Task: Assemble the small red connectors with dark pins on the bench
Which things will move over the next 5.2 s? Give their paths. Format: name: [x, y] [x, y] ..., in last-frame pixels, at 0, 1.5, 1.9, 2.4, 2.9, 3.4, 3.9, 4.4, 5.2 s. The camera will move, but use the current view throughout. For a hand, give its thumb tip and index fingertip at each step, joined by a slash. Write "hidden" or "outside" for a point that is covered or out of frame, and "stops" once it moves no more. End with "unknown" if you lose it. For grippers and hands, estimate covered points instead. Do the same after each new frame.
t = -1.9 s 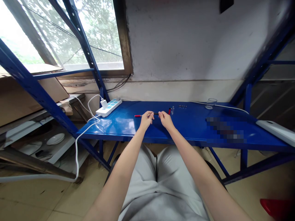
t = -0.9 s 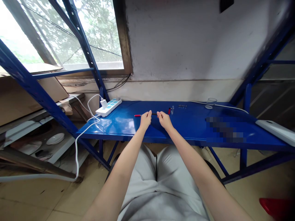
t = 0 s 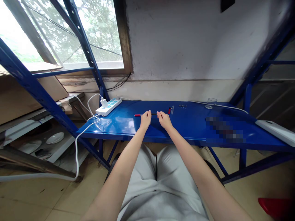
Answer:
small dark connector: [153, 114] [153, 113] [154, 113] [153, 112] [156, 116] [161, 114] [171, 113] [171, 113] hidden
clear plastic cap: hidden [157, 113] [157, 113] [159, 109] [156, 112] [159, 113] hidden hidden [173, 113]
right hand: [158, 112]/[158, 118] [158, 114]/[157, 114] [159, 114]/[158, 113] [163, 111]/[162, 110] [156, 117]/[156, 117] [159, 116]/[160, 117] [170, 115]/[171, 116] [170, 115]/[170, 116] [172, 115]/[173, 117]

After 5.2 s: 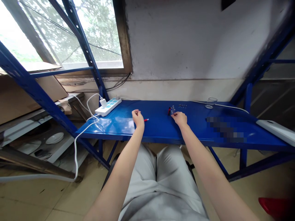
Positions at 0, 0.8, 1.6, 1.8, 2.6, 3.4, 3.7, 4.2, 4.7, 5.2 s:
small red connector: [146, 120] [146, 120] [153, 117] [157, 113] [153, 113] [157, 117] [158, 118] [171, 114] stops
clear plastic cap: hidden hidden hidden hidden [158, 113] hidden hidden hidden hidden [173, 116]
left hand: [138, 113]/[138, 111] [149, 112]/[149, 111] [149, 112]/[149, 111] [154, 113]/[154, 113] [151, 110]/[150, 114] [157, 115]/[157, 116] stops
right hand: [172, 115]/[173, 117] [158, 120]/[156, 115] [156, 118]/[155, 118] [160, 115]/[157, 113] [159, 115]/[157, 113] [158, 118]/[156, 118] [158, 119]/[158, 119] [170, 117]/[171, 118] [170, 116]/[171, 117] [173, 117]/[174, 118]

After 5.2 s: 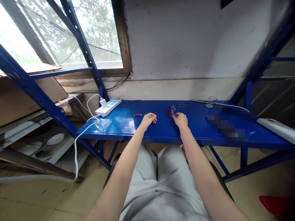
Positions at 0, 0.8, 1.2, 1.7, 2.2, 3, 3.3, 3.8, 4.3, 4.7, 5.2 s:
small red connector: [137, 115] [137, 115] [137, 115] [137, 115] [137, 115] [139, 115] [139, 115] [153, 112] [157, 115] [158, 116] [155, 114]
clear plastic cap: hidden hidden hidden hidden hidden [141, 115] [141, 115] [157, 112] hidden hidden hidden
left hand: [156, 116]/[156, 117] [156, 116]/[156, 117] [157, 116]/[156, 117] [157, 117]/[156, 117] [144, 110]/[145, 111] [137, 114]/[139, 114] [137, 116]/[138, 117] [151, 113]/[153, 113] [157, 116]/[159, 116] [157, 116]/[156, 115] [153, 113]/[152, 113]
right hand: [174, 116]/[174, 117] [175, 116]/[175, 116] [175, 118]/[174, 116] [173, 116]/[174, 117] [172, 116]/[174, 118] [177, 109]/[178, 110] [172, 111]/[172, 113] [161, 115]/[161, 115] [161, 115]/[162, 119] [161, 115]/[162, 119] [161, 116]/[159, 117]

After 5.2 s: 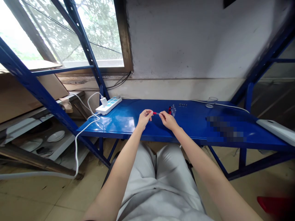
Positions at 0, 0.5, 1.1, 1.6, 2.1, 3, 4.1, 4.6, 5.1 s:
left hand: [153, 112]/[152, 112] [154, 113]/[153, 112] [156, 117]/[156, 115] [157, 119]/[155, 120] [148, 115]/[150, 115] [154, 117]/[156, 115] [152, 114]/[151, 113] [153, 114]/[152, 113] [158, 117]/[159, 112]

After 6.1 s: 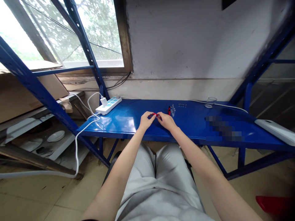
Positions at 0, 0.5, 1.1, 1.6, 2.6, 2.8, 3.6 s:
small red connector: [155, 114] [154, 113] [154, 112] [144, 111] stops
clear plastic cap: hidden [157, 115] [158, 115] [165, 114] [179, 111] [180, 112] [174, 114]
left hand: [155, 116]/[155, 115] [155, 116]/[155, 115] [156, 115]/[154, 116] [145, 113]/[144, 115] [144, 114]/[141, 115] [146, 113]/[143, 115] [168, 116]/[172, 112]
right hand: [158, 117]/[157, 115] [158, 118]/[156, 113] [159, 119]/[156, 112] [159, 118]/[156, 112] [177, 111]/[177, 108] [179, 112]/[179, 111] [172, 115]/[174, 116]

